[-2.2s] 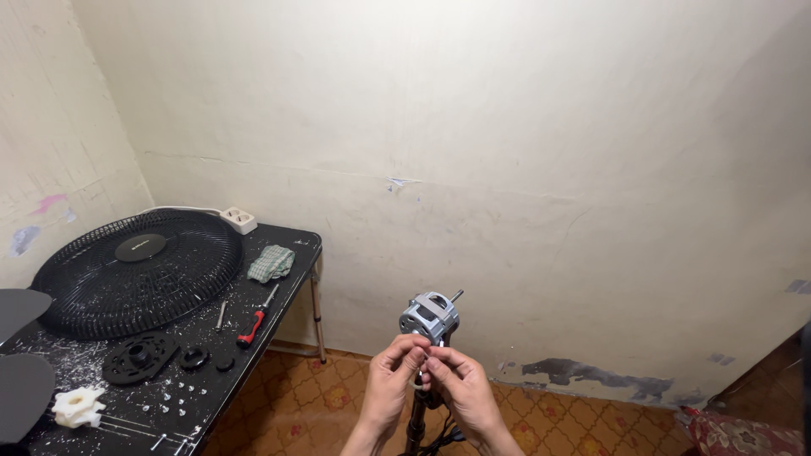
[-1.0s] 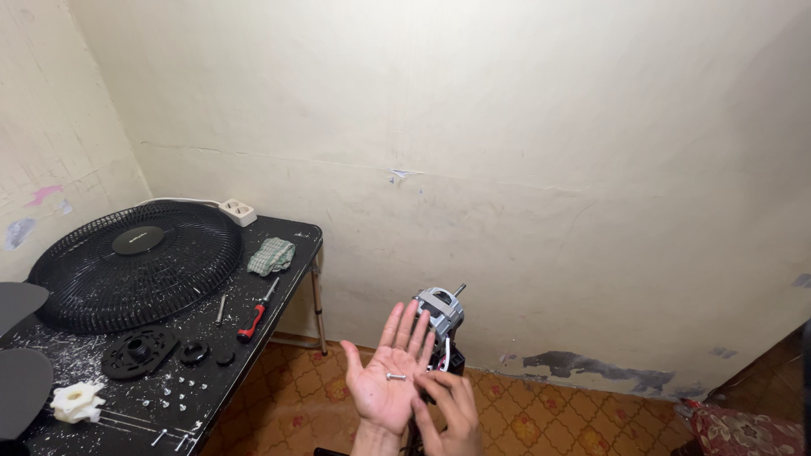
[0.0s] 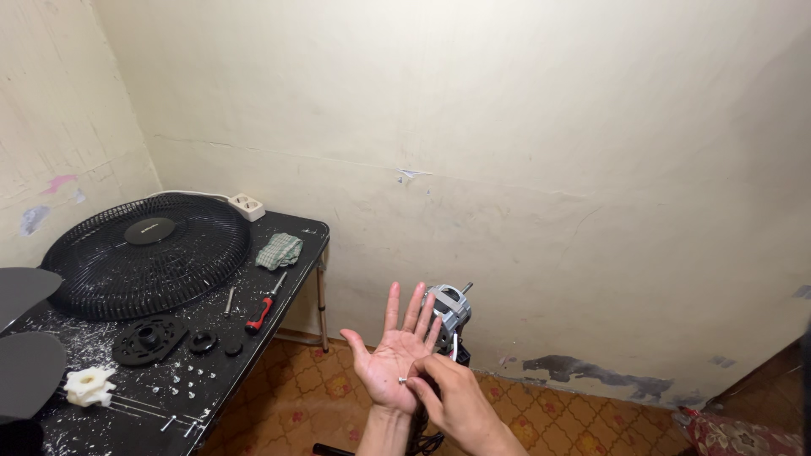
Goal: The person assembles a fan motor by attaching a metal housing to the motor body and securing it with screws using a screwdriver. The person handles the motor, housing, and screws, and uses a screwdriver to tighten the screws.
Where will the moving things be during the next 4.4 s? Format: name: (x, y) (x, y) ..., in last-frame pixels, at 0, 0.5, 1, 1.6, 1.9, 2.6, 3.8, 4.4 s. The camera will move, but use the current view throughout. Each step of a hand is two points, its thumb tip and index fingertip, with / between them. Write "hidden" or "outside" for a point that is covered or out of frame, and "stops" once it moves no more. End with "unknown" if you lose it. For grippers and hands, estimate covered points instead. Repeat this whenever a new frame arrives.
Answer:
short silver screw: (404, 380) (413, 346) (416, 339) (415, 353) (394, 389) (405, 390) stops
small silver nut: (400, 380) (409, 346) (412, 338) hidden hidden hidden (395, 383) (401, 384)
left hand: (335, 329)/(397, 281) (369, 334)/(421, 305) (401, 342)/(418, 325) (383, 342)/(395, 339) (384, 340)/(393, 344) (386, 341)/(401, 330) (354, 341)/(402, 314) (346, 348)/(406, 314)
right hand: (411, 382)/(415, 374) (419, 352)/(423, 345) (423, 345)/(426, 337) (426, 362)/(422, 347) (399, 395)/(400, 379) (408, 361)/(403, 341) (417, 389)/(415, 371) (440, 421)/(436, 383)

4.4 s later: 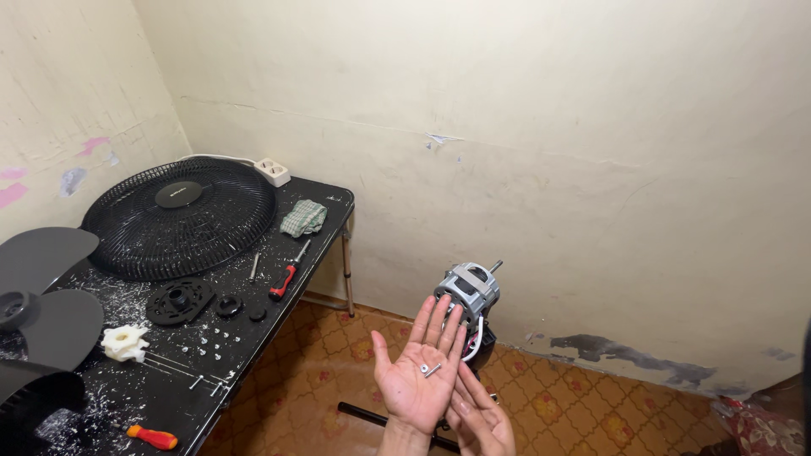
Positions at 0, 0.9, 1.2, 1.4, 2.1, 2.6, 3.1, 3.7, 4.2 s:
short silver screw: (432, 371) (437, 380) (440, 391) hidden hidden hidden hidden hidden hidden
small silver nut: (424, 369) (430, 377) (434, 382) (428, 380) hidden hidden hidden hidden hidden
left hand: (369, 328)/(433, 296) (379, 334)/(442, 307) (386, 335)/(449, 311) (381, 334)/(442, 309) (390, 339)/(441, 318) (438, 362)/(453, 360) (435, 377)/(443, 373) (404, 349)/(407, 335) (429, 334)/(432, 323)
right hand: (463, 405)/(460, 366) (451, 386)/(447, 368) (451, 401)/(450, 383) (451, 399)/(450, 383) (434, 402)/(433, 387) (461, 377)/(461, 361) (447, 396)/(447, 392) (503, 340)/(494, 340) (502, 302)/(497, 306)

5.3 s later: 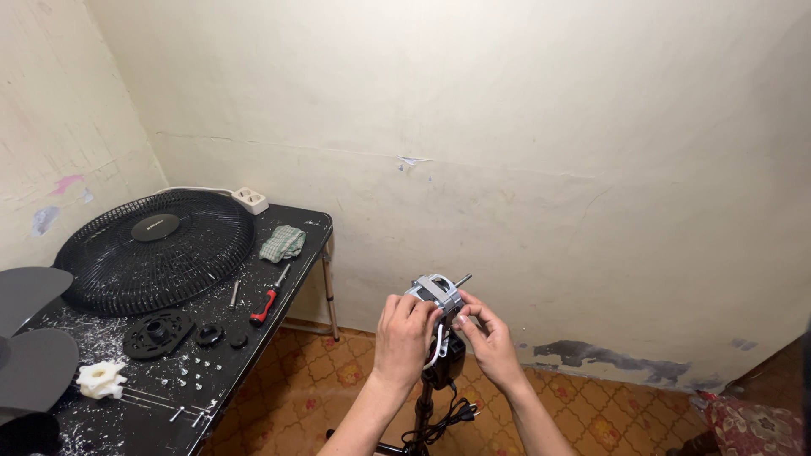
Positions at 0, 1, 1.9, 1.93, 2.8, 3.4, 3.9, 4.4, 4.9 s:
left hand: (438, 312)/(432, 306) (437, 312)/(435, 303) (432, 314)/(444, 295) (432, 314)/(444, 295) (433, 317)/(443, 297) (432, 322)/(446, 303) (429, 323)/(443, 304) (432, 320)/(436, 300) (432, 320)/(432, 306)
right hand: (462, 318)/(458, 318) (462, 316)/(458, 316) (457, 309)/(457, 305) (456, 309)/(457, 304) (453, 319)/(449, 310) (451, 318)/(450, 312) (441, 329)/(448, 313) stops

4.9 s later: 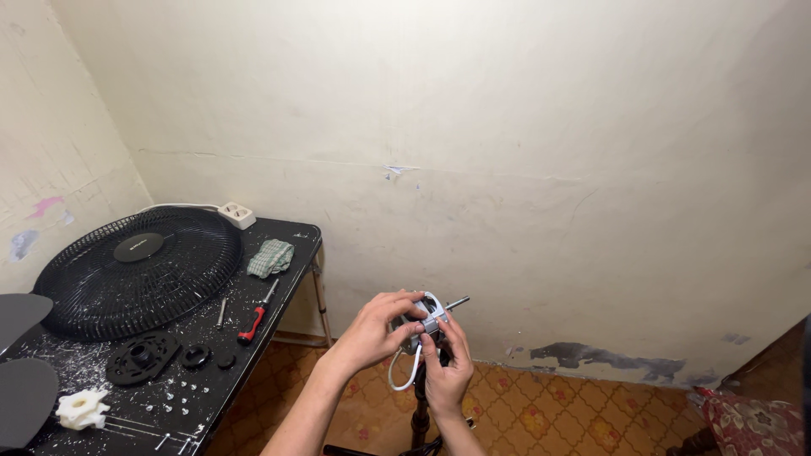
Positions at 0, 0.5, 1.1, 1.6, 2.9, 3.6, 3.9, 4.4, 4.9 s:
red and orange screwdriver: hidden hidden outside outside (355, 371) (381, 353) (381, 353) (383, 357) (383, 359)
left hand: (420, 330)/(420, 316) (413, 327)/(418, 302) (206, 394)/(210, 382) outside (372, 363)/(367, 357) (393, 349)/(395, 338) stops
right hand: (425, 338)/(438, 320) (429, 335)/(442, 318) (438, 334)/(450, 318) (450, 329)/(464, 318) (440, 329)/(450, 311) stops

